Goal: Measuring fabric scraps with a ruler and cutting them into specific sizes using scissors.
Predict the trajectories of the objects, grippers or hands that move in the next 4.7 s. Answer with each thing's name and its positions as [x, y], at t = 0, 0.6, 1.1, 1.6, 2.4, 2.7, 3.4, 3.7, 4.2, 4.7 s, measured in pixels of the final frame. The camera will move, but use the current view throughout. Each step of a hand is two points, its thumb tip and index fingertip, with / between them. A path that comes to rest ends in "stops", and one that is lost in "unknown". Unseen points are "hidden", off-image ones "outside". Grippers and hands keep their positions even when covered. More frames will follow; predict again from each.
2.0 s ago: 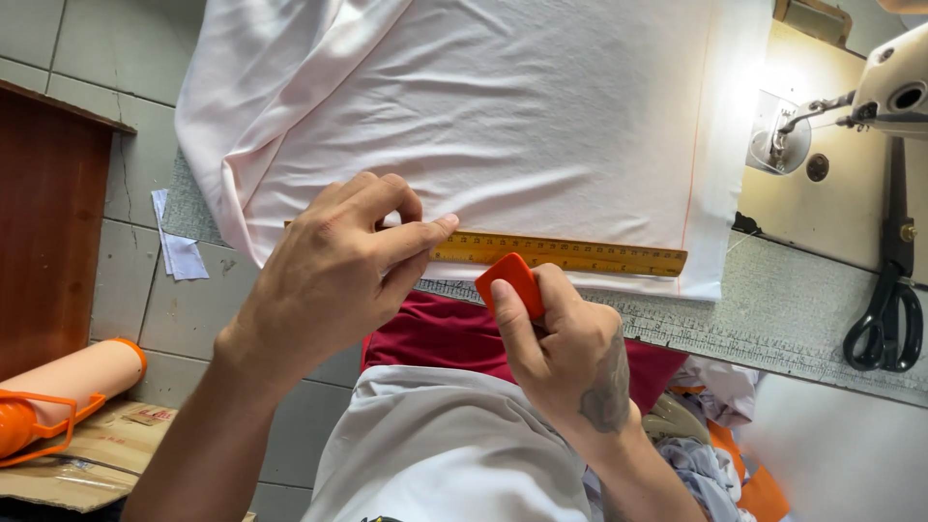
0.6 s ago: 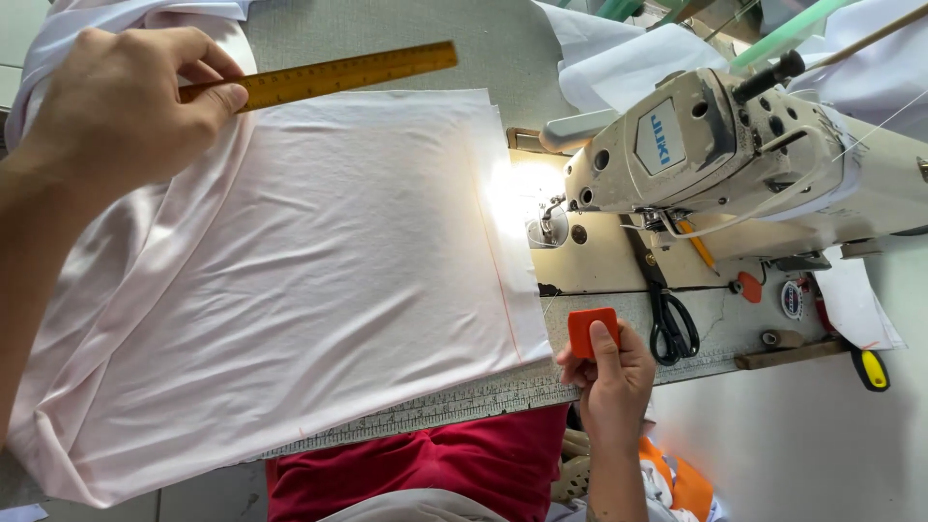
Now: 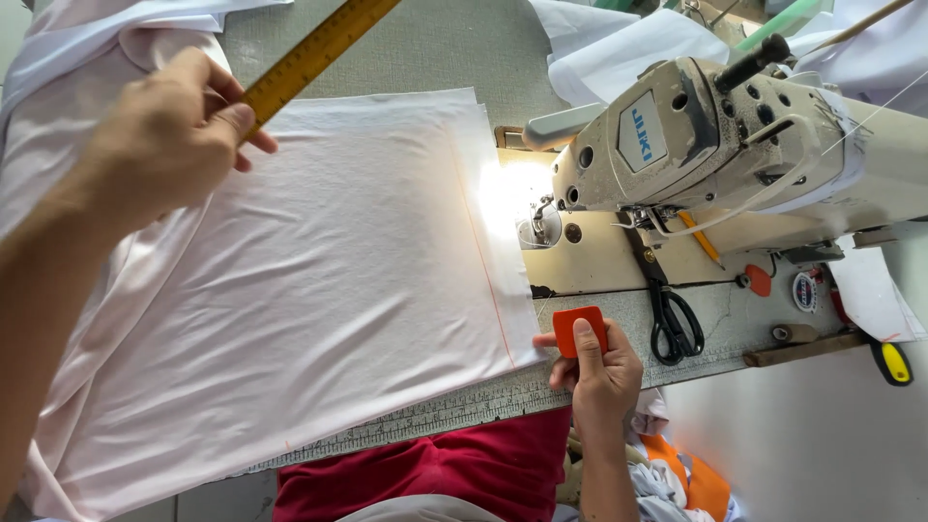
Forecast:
yellow ruler: [290, 75] [276, 66] [310, 86] [308, 93] [300, 68] [301, 92] [321, 94] [319, 101] [318, 89] [326, 77]
pale pink-white fabric: [297, 276] [313, 271] [308, 272] [306, 273] [304, 278] [301, 279] [311, 272] [310, 276] [312, 275] [317, 269]
left hand: [245, 113]/[254, 114] [236, 93]/[229, 90] [259, 115]/[254, 115] [249, 121]/[247, 120] [249, 97]/[241, 90] [249, 109]/[244, 103] [256, 111]/[257, 114] [270, 102]/[268, 104] [267, 98]/[264, 98] [243, 81]/[268, 77]

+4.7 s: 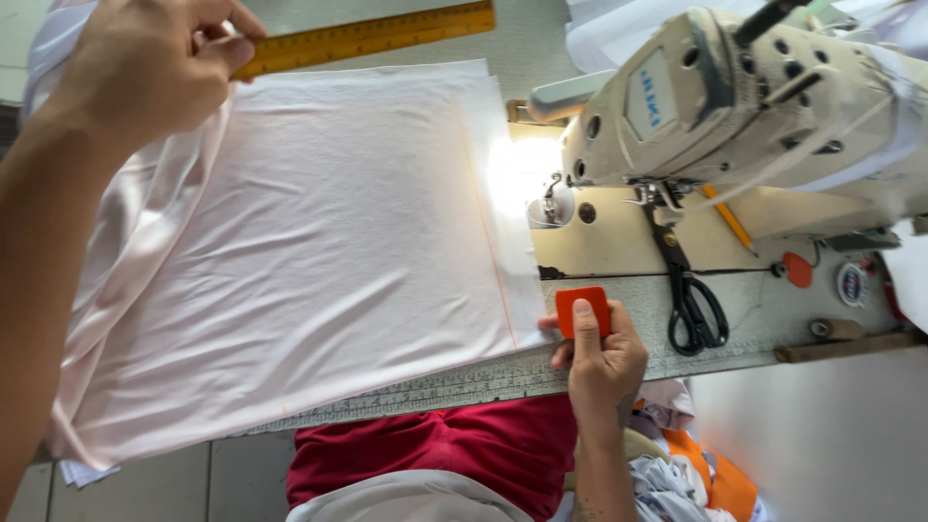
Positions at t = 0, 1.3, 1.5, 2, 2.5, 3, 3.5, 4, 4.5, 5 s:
yellow ruler: [326, 45] [278, 92] [289, 82] [263, 69] [286, 60] [297, 86] [288, 86] stops
orange square tailor's chalk: [583, 312] [586, 309] [587, 311] [576, 311] [579, 311] [578, 311] [586, 308] [585, 307] [525, 261] [322, 102]
left hand: [242, 49]/[269, 45] [200, 79]/[228, 73] [209, 73]/[235, 67] [182, 69]/[201, 74] [208, 66]/[226, 69] [219, 78]/[237, 82] [218, 75]/[237, 74] [230, 78]/[245, 66] [233, 81]/[245, 68] [231, 82]/[241, 85]
right hand: [582, 301]/[567, 311] [580, 299]/[567, 315] [581, 300]/[570, 313] [575, 300]/[559, 312] [580, 301]/[562, 313] [577, 298]/[562, 314] [578, 298]/[565, 313] [579, 297]/[565, 313] [511, 262]/[508, 265] [296, 101]/[300, 121]

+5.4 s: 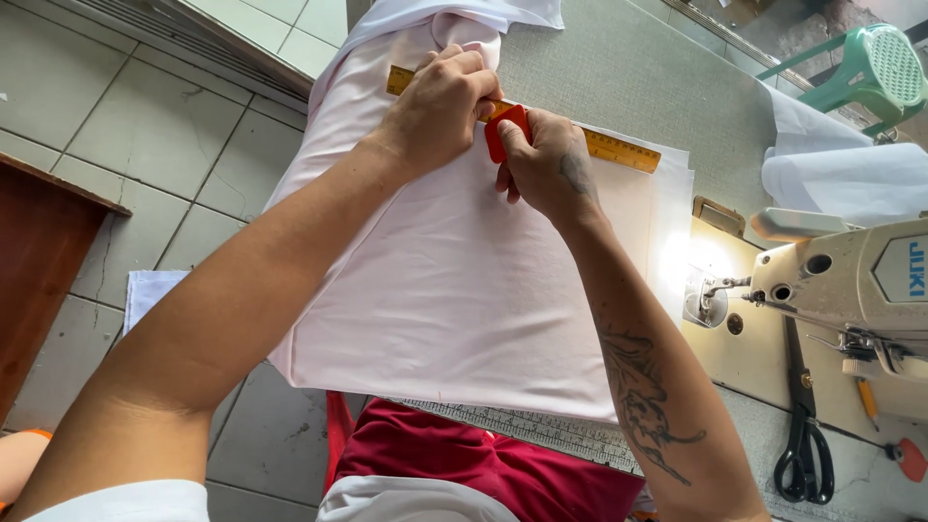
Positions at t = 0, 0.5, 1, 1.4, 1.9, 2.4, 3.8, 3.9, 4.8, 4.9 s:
yellow ruler: [522, 116] [545, 105] [406, 142] [398, 188] [395, 200] stops
orange square tailor's chalk: [506, 132] [640, 350] [777, 397] [758, 400] stops
black tailor's scissors: [803, 406] [803, 406] [803, 406] [808, 397] [806, 437] outside outside outside outside outside
pale pink-white fabric: [478, 261] [478, 261] [478, 261] [478, 261] [478, 261] [482, 259] [458, 235] stops
left hand: [485, 100]/[493, 109] [500, 85]/[511, 89] [392, 167]/[395, 109] [404, 210]/[396, 175] [429, 405]/[425, 400] [454, 385]/[457, 385] [802, 492]/[788, 492] [800, 489]/[791, 490] [781, 488]/[785, 500] [799, 486]/[813, 496]
right hand: [506, 130]/[500, 156] [645, 353]/[625, 340] [774, 388]/[801, 400] [814, 450]/[824, 442] [801, 502]/[789, 473] outside outside outside outside outside

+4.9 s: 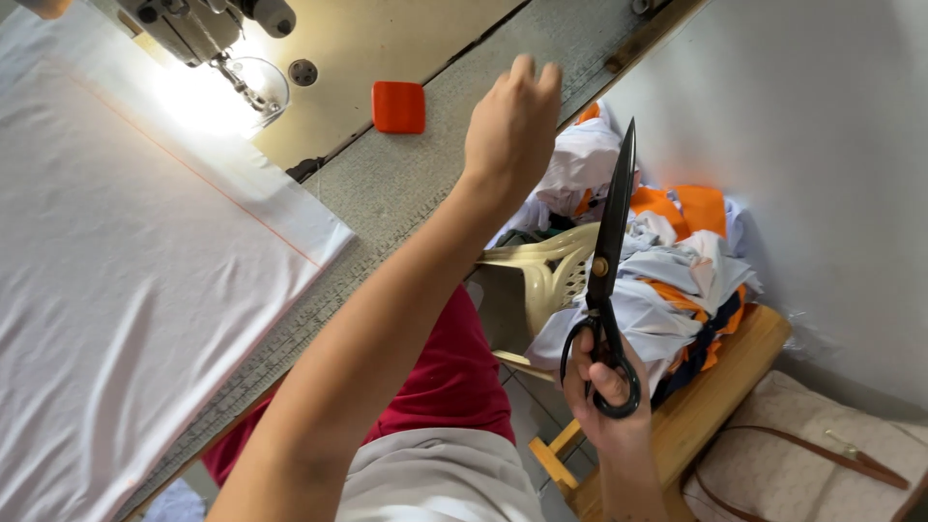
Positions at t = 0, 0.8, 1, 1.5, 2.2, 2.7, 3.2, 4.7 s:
black tailor's scissors: [602, 278] [424, 428] [404, 498] [366, 480] [274, 500] [223, 485] [152, 470] outside
pale pink-white fabric: [130, 268] [130, 268] [168, 290] [188, 282] [181, 304] [156, 310] [122, 310] [112, 299]
left hand: [529, 101]/[543, 95] outside outside outside outside outside outside [72, 520]/[81, 518]
right hand: [594, 369]/[582, 349] [495, 500]/[496, 490] outside outside outside outside outside [26, 504]/[70, 497]

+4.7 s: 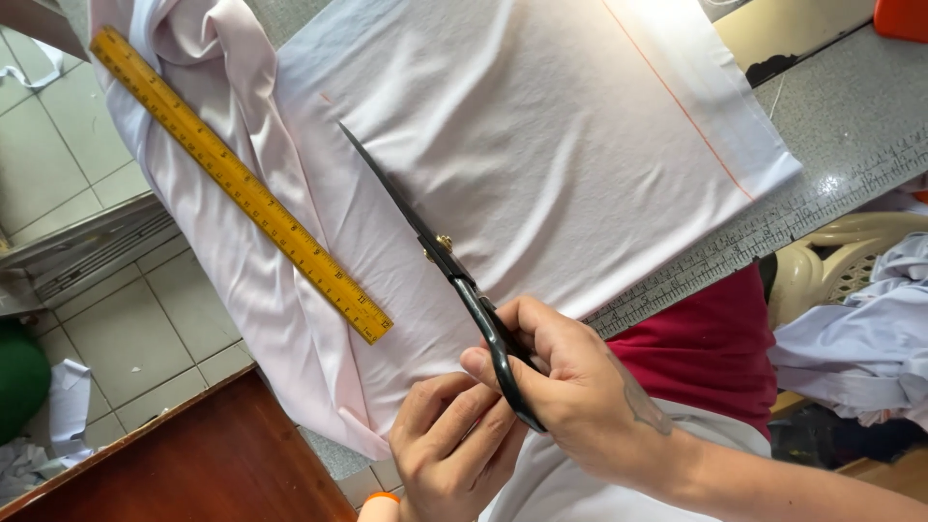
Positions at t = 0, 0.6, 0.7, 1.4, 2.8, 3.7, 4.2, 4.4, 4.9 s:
black tailor's scissors: [447, 261] [413, 220] [414, 224] [398, 198] [376, 143] [730, 297] [823, 337] [825, 330] [852, 346]
pale pink-white fabric: [457, 181] [457, 173] [456, 173] [455, 173] [443, 147] [454, 182] [454, 182] [515, 188] [508, 191]
left hand: [519, 389]/[518, 390] [516, 389]/[516, 389] [517, 391]/[514, 390] [515, 388]/[516, 379] [513, 364]/[511, 368] [632, 195]/[612, 132] [697, 191]/[674, 180] [593, 170]/[523, 86] [561, 214]/[509, 133]
right hand: [468, 360]/[490, 364] [425, 314]/[454, 319] [425, 319]/[457, 325] [411, 289]/[441, 296] [404, 221]/[427, 234] unknown

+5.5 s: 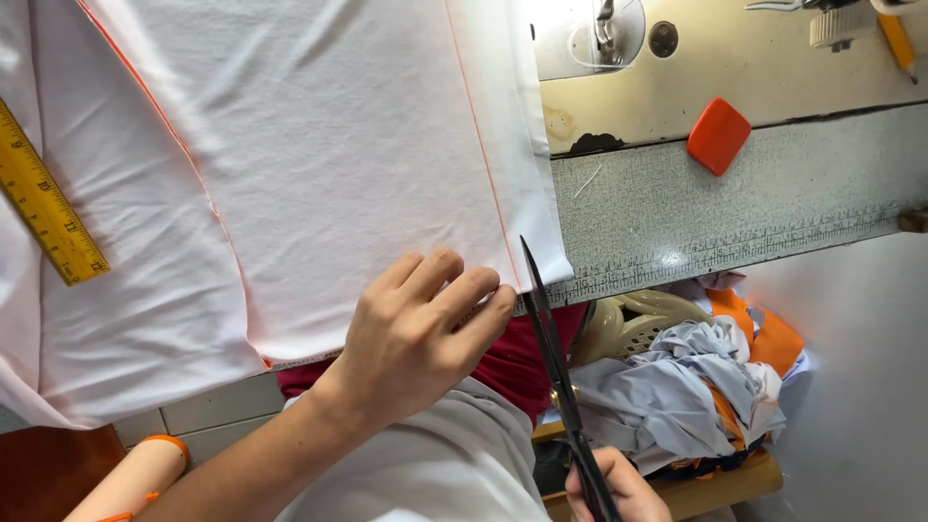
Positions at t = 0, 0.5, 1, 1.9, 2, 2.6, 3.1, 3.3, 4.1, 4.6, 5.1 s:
black tailor's scissors: [564, 399] [552, 395] [548, 367] [523, 321] [518, 313] [506, 264] [500, 228] [493, 223] [494, 173] [486, 121] [478, 75]
pale pink-white fabric: [319, 174] [328, 167] [331, 156] [312, 131] [315, 118] [307, 96] [309, 94] [312, 99] [309, 100] [314, 92] [314, 79]
left hand: [503, 280]/[493, 297] [505, 282]/[498, 300] [504, 282]/[502, 294] [527, 301]/[516, 292] [528, 310]/[518, 292] [515, 304]/[517, 286] [504, 310]/[509, 297] [508, 309]/[502, 305] [508, 318]/[484, 316] [510, 317]/[491, 325] [518, 314]/[505, 312]
right hand: [586, 483]/[570, 489] [554, 505]/[560, 487] [546, 473]/[555, 456] [507, 436]/[535, 412] [503, 425]/[528, 401] [492, 379]/[517, 361] [481, 336]/[510, 329] [480, 331]/[506, 328] [478, 279]/[509, 290] [459, 236]/[506, 242] [454, 191]/[501, 201]

